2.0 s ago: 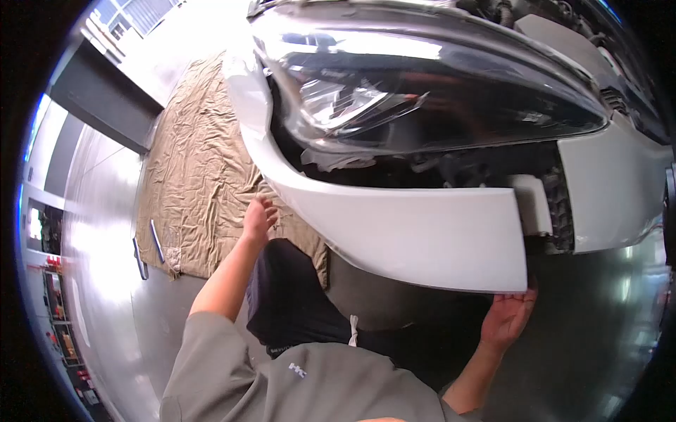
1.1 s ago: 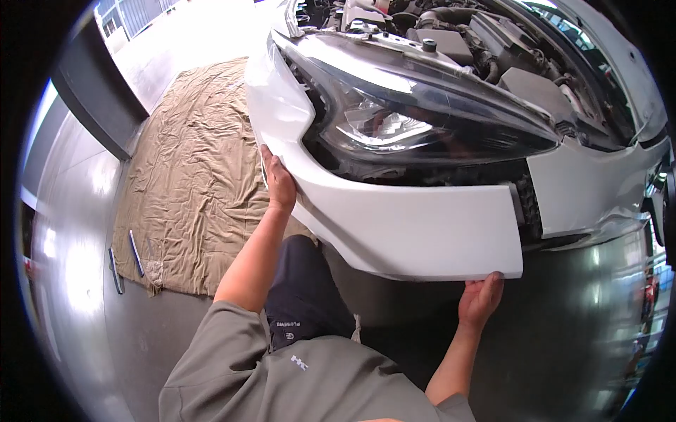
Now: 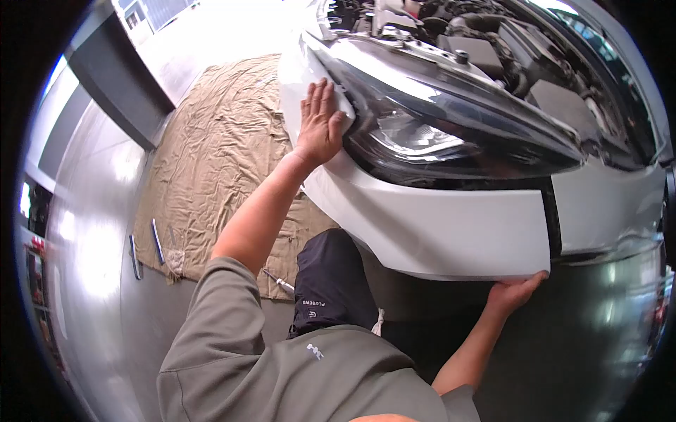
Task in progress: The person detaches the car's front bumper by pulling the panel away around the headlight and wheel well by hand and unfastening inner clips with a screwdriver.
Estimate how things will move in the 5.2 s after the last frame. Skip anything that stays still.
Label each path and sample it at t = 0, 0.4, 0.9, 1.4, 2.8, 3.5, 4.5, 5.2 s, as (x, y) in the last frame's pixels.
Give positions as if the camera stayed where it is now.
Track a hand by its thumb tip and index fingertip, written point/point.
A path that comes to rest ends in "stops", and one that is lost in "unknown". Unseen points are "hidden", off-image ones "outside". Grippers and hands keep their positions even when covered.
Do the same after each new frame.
white front bumper: (389, 222) (375, 216) (389, 219) (392, 214) (380, 214) (378, 209) (386, 212) (378, 207)
left hand: (337, 113)/(328, 85) (308, 86)/(295, 72) (317, 81)/(304, 71) (306, 88)/(306, 82) (330, 96)/(316, 78) (324, 98)/(319, 84) (319, 111)/(313, 94) (318, 150)/(324, 125)
right hand: (546, 274)/(536, 253) (545, 278)/(536, 258) (559, 282)/(550, 259) (557, 263)/(550, 247) (555, 272)/(546, 252) (550, 268)/(547, 252) (550, 257)/(558, 256) (551, 263)/(558, 260)

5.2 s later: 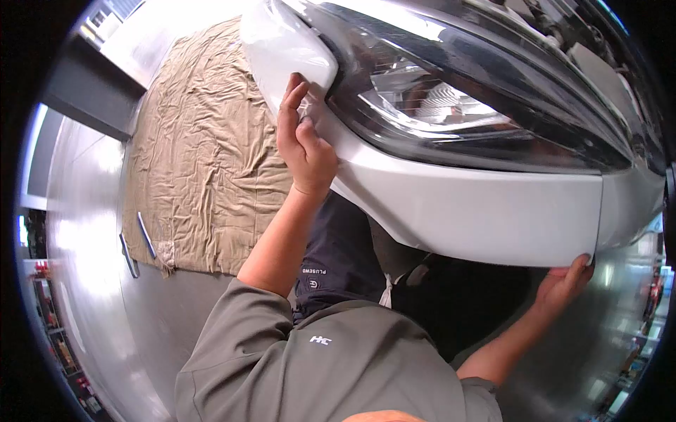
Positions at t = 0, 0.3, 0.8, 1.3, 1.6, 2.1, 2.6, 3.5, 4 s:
white front bumper: (396, 193) (382, 192) (381, 187) (381, 187) (387, 191) (376, 194) (334, 216) (322, 214) (420, 204)
left hand: (306, 120)/(311, 83) (311, 137)/(311, 106) (313, 139)/(312, 109) (324, 140)/(320, 107) (331, 140)/(325, 109) (326, 140)/(317, 90) (345, 146)/(332, 105) (332, 137)/(321, 95) (319, 134)/(310, 96)
right hand: (586, 259)/(588, 249) (586, 260)/(586, 248) (586, 266)/(590, 251) (590, 264)/(589, 246) (592, 256)/(586, 242) (589, 248)/(581, 244) (195, 95)/(207, 92) (214, 46)/(220, 40) (266, 217)/(265, 211)

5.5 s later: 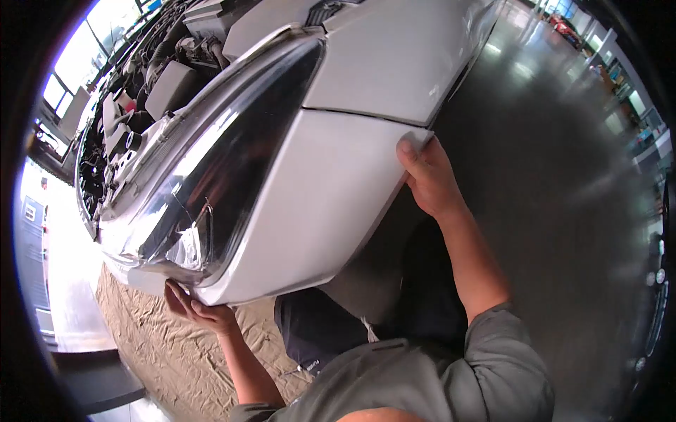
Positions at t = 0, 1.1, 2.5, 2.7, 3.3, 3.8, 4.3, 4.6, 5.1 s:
white front bumper: (301, 227) (317, 215) (341, 199) (298, 209) (318, 229) (326, 230) (323, 238) (224, 312) (222, 319)
left hand: (193, 304)/(169, 280) (190, 307)/(173, 295) (399, 191)/(407, 137) (403, 189)/(407, 132) (390, 192)/(393, 139) (374, 205)/(390, 154) (370, 203)/(386, 154) unknown
right hand: (406, 146)/(398, 130) (404, 140)/(403, 127) (385, 252)/(379, 254) (361, 273)/(357, 268) (342, 244)/(327, 252) (342, 240)/(328, 248) (335, 245)/(321, 248) (325, 252)/(312, 254) (325, 255)/(310, 257)

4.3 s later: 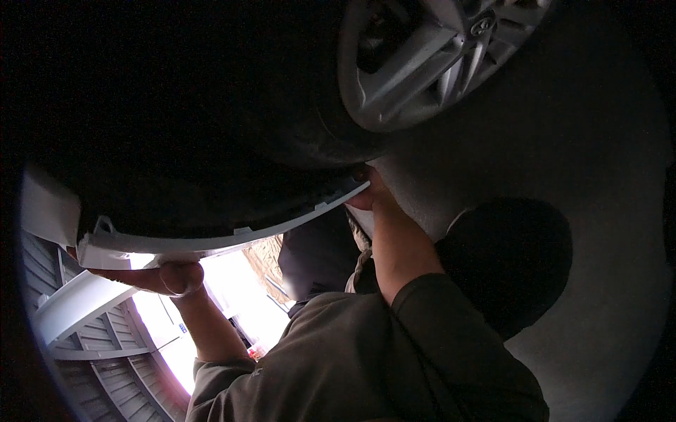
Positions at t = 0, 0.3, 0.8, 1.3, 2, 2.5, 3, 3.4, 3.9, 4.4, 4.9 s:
white front bumper: (195, 247) (196, 250) (198, 253) (194, 242) (188, 242) (201, 252) (208, 257) (218, 256) (220, 250) (218, 251) (222, 261)
right hand: (357, 161)/(337, 163) (352, 163)/(334, 163) (351, 166)/(334, 164) (358, 171)/(344, 170) (352, 174)/(338, 172) (338, 188)/(330, 185) (330, 190)/(326, 177) (331, 191)/(323, 178) (330, 200)/(330, 183) (323, 202)/(327, 179) (322, 200)/(331, 198)

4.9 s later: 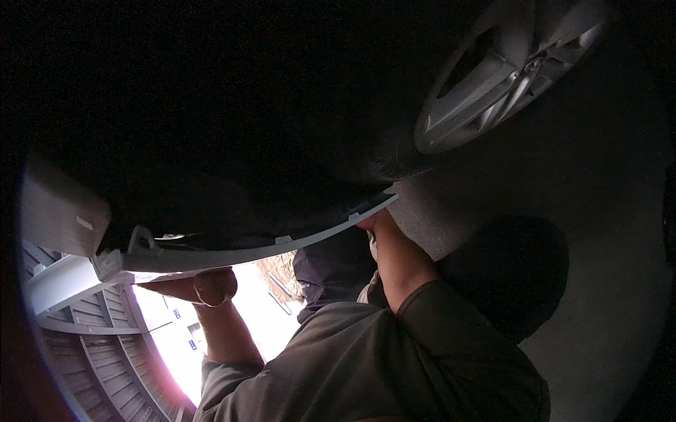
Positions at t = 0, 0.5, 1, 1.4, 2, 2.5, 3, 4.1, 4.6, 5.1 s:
white front bumper: (232, 257) (230, 256) (226, 249) (220, 236) (210, 190) (184, 247) (184, 260) (184, 269) (172, 309) (142, 305)
right hand: (344, 207)/(352, 205) (343, 195)/(345, 189) (355, 179)/(353, 180) (388, 170)/(369, 169) (383, 182)/(384, 175) (287, 270)/(287, 234) (291, 260)/(291, 227) (284, 264)/(283, 243) (179, 280)/(175, 224) (166, 266)/(156, 222)

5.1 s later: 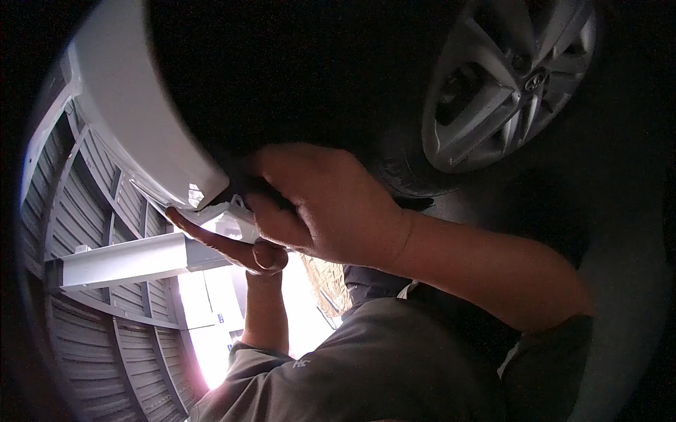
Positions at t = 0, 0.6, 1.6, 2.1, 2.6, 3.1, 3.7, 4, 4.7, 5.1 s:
white front bumper: (235, 224) (246, 221) (234, 215) (232, 216) (228, 217) (239, 213) (270, 206) (176, 243) (165, 276) (165, 276)
right hand: (260, 202)/(259, 176) (259, 238)/(254, 191) (225, 242)/(253, 207) (222, 233)/(254, 206) (220, 231)/(255, 201) (210, 234)/(231, 183) (207, 218)/(224, 177) (202, 215)/(221, 170) (211, 216)/(217, 179) (210, 215)/(213, 178)

